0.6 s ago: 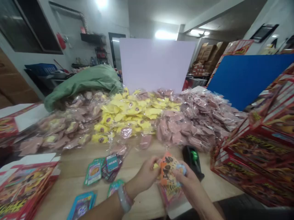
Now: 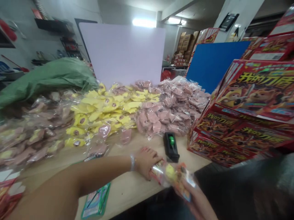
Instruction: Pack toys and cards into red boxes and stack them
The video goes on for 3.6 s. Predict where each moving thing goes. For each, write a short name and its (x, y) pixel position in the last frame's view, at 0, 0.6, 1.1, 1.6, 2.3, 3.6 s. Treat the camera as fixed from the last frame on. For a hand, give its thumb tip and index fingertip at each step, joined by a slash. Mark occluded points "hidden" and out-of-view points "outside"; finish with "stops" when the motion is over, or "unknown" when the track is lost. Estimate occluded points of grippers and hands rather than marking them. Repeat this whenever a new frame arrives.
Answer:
red printed toy box: (157, 171) (141, 171) (138, 169) (148, 207) outside (148, 161)
bunch of cards with orange packet and bagged toy: (180, 178) (160, 173) (158, 176) hidden hidden hidden
left hand: (146, 183)/(162, 161) (144, 187)/(152, 159) (150, 185)/(152, 154) (142, 200)/(142, 175) (148, 217)/(133, 183) (145, 166)/(148, 159)
right hand: (184, 181)/(181, 175) (159, 174)/(159, 166) (156, 164)/(155, 160) (152, 180)/(149, 168) (152, 206)/(145, 210) (173, 162)/(178, 170)

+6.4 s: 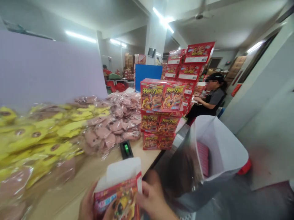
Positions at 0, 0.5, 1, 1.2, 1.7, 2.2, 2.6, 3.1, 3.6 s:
red printed toy box: (118, 199) outside outside outside outside (99, 187) (99, 185) (96, 208) (83, 190)
right hand: (139, 192)/(126, 187) (133, 188)/(121, 187) outside outside outside (128, 159)/(130, 165) (100, 184)/(107, 194) (57, 203)/(64, 190) outside

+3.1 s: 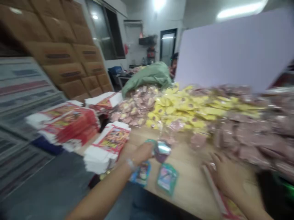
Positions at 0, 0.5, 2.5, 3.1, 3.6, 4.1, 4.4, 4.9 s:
red printed toy box: (223, 194) (213, 166) (216, 182) (153, 130) (148, 150) (159, 156) (167, 160) (198, 170)
bunch of cards with orange packet and bagged toy: hidden hidden hidden (200, 139) (185, 144) (176, 138) (217, 151) (248, 167)
left hand: (157, 154)/(158, 147) (155, 150)/(154, 149) (226, 208)/(257, 206) (153, 116)/(158, 119) (145, 134)/(148, 133) unknown
right hand: (196, 155)/(197, 150) (165, 149)/(162, 149) unknown

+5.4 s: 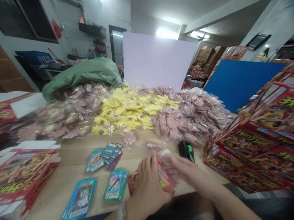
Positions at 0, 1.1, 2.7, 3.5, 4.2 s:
red printed toy box: (152, 177) outside (161, 177) (165, 154) (163, 156)
left hand: (171, 192)/(157, 154) outside/(148, 179) (176, 163)/(185, 152) (179, 155)/(193, 144) (181, 155)/(193, 145)
right hand: (165, 163)/(159, 167) (163, 200)/(156, 202) (207, 172)/(206, 179) (202, 164)/(196, 167) (193, 172)/(192, 172)

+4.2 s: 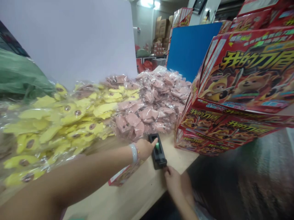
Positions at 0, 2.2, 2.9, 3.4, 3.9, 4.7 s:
red printed toy box: (125, 174) outside hidden hidden hidden hidden
red printed toy box: hidden (232, 95) (145, 119) outside outside outside

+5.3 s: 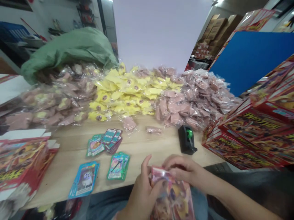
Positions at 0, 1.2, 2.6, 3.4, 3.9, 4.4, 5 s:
red printed toy box: (171, 196) (160, 152) (160, 148) (160, 148) (160, 148) (168, 157) (173, 156)
bunch of cards with orange packet and bagged toy: hidden hidden hidden (119, 129) (129, 121) (208, 175) (196, 155)
left hand: (162, 177)/(150, 156) (155, 155)/(163, 144) (94, 153)/(97, 145) (99, 138)/(105, 133) (124, 114)/(126, 117) (166, 170)/(183, 152) (186, 177)/(190, 147)
right hand: (172, 170)/(164, 168) (193, 143)/(194, 144) (110, 146)/(109, 139) (121, 128)/(118, 129) (129, 119)/(130, 118) (215, 170)/(214, 169) (204, 158)/(199, 154)

